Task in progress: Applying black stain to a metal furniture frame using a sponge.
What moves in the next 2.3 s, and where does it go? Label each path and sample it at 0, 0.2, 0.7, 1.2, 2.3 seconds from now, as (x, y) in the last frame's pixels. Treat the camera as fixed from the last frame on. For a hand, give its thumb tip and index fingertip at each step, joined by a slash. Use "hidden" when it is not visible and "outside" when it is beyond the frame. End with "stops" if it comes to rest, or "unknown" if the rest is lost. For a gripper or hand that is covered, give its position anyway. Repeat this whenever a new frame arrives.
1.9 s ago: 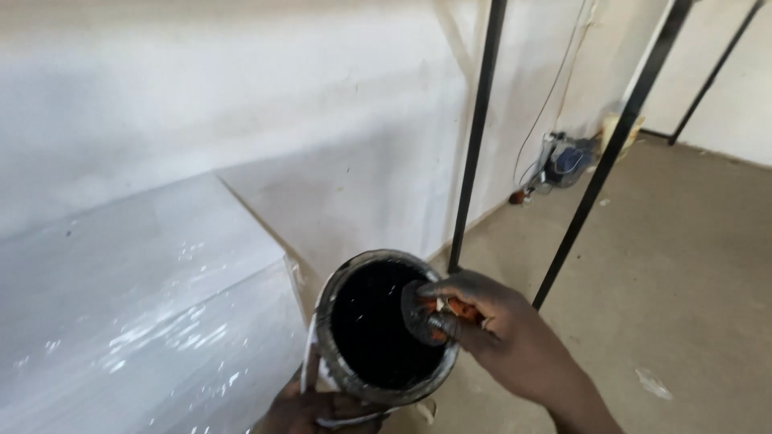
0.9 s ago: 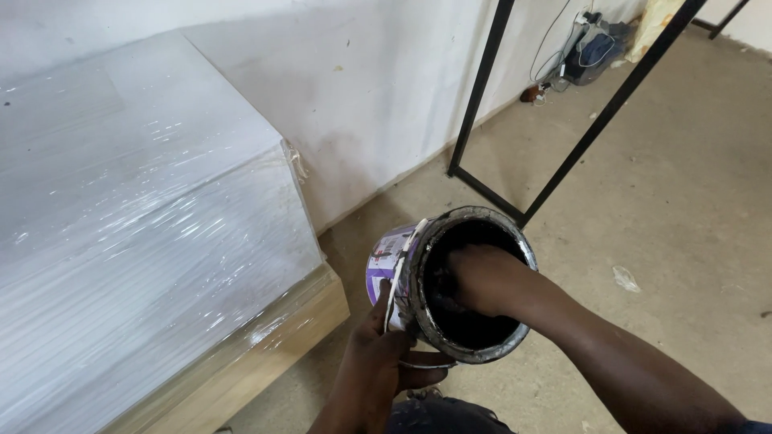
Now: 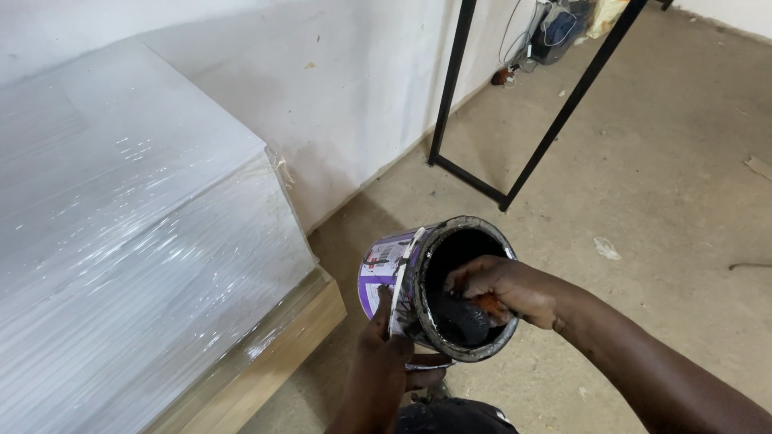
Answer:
purple and white paint can: (438, 288) (436, 288) (441, 284) (456, 283) (482, 274)
black-stained orange sponge: (468, 316) (480, 313) (483, 311) (489, 309) (507, 291)
left hand: (406, 344)/(388, 286) (406, 342)/(396, 283) (413, 341)/(391, 287) (435, 339)/(408, 284) (464, 326)/(432, 278)
right hand: (465, 296)/(452, 296) (472, 291)/(457, 299) (470, 290)/(465, 299) (484, 290)/(469, 290) (504, 275)/(508, 280)

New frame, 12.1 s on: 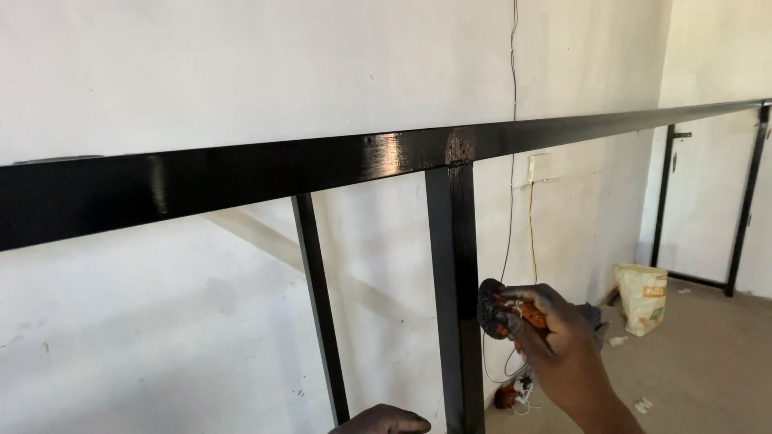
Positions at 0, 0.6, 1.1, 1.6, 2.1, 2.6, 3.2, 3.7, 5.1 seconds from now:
black-stained orange sponge: (502, 310) (481, 184) outside (489, 301) (424, 323) (435, 190) (450, 411) outside outside
right hand: (513, 318)/(510, 304) (482, 194)/(483, 186) outside (480, 314)/(497, 287) (447, 342)/(425, 338) (450, 199)/(447, 207) (452, 418)/(457, 415) outside outside

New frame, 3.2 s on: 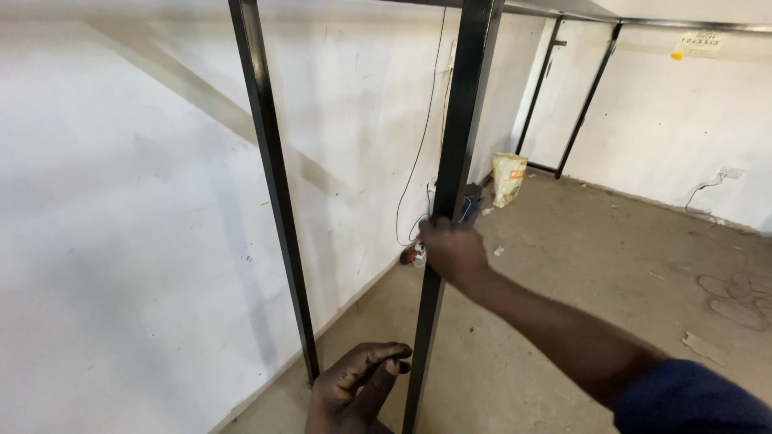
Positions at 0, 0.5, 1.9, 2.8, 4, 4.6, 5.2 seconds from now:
black-stained orange sponge: (427, 229) outside outside outside hidden outside outside
left hand: (395, 361)/(406, 351) (353, 430)/(364, 423) outside outside outside stops
right hand: (429, 233)/(432, 231) outside outside outside outside outside outside

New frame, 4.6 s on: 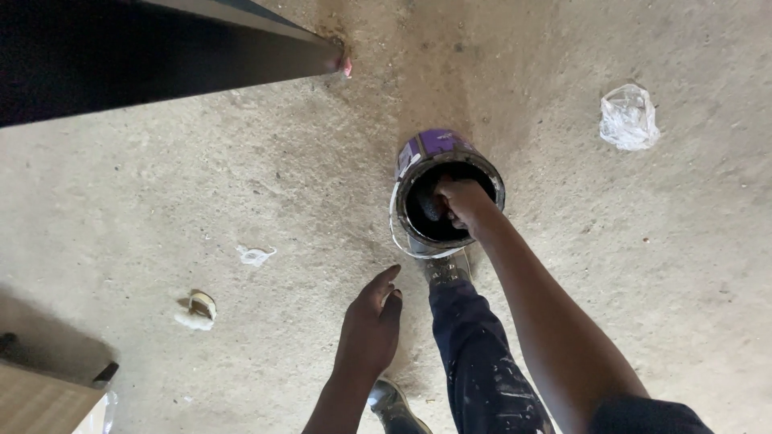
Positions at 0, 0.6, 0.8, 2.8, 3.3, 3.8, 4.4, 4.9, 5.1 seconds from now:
black-stained orange sponge: (434, 205) (434, 225) (428, 213) (456, 326) outside hidden hidden hidden hidden
right hand: (438, 189)/(444, 197) (433, 203)/(431, 208) (439, 201)/(436, 214) (473, 295)/(475, 316) unknown

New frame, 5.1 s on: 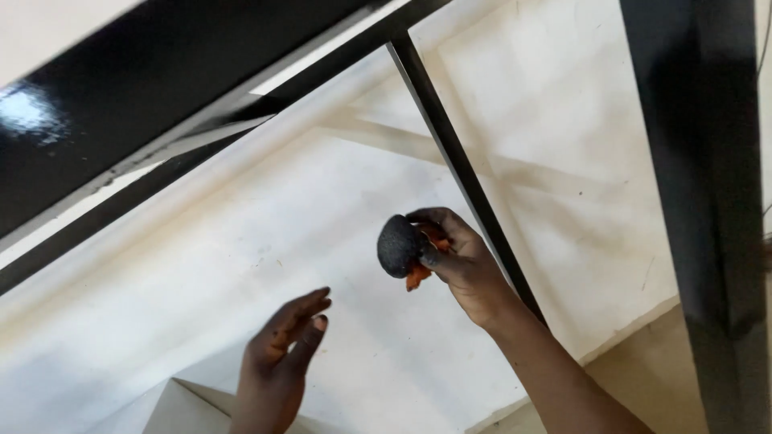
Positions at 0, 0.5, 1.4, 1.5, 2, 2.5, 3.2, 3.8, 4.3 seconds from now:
black-stained orange sponge: (405, 248) (315, 164) (261, 132) (256, 129) (269, 125) (287, 100) (287, 99) hidden hidden
left hand: (321, 323)/(326, 297) (248, 270)/(218, 229) (247, 258)/(220, 225) (247, 265)/(222, 231) (271, 234)/(235, 198) (270, 208)/(238, 179) (281, 213)/(255, 189) (280, 212)/(255, 185) (283, 213)/(261, 190)
right hand: (414, 255)/(409, 228) (323, 169)/(315, 141) (270, 120)/(264, 120) (271, 119)/(267, 123) (274, 116)/(262, 108) (294, 93)/(293, 97) (285, 99)/(272, 100) (305, 124)/(303, 129) (265, 97)/(272, 100)

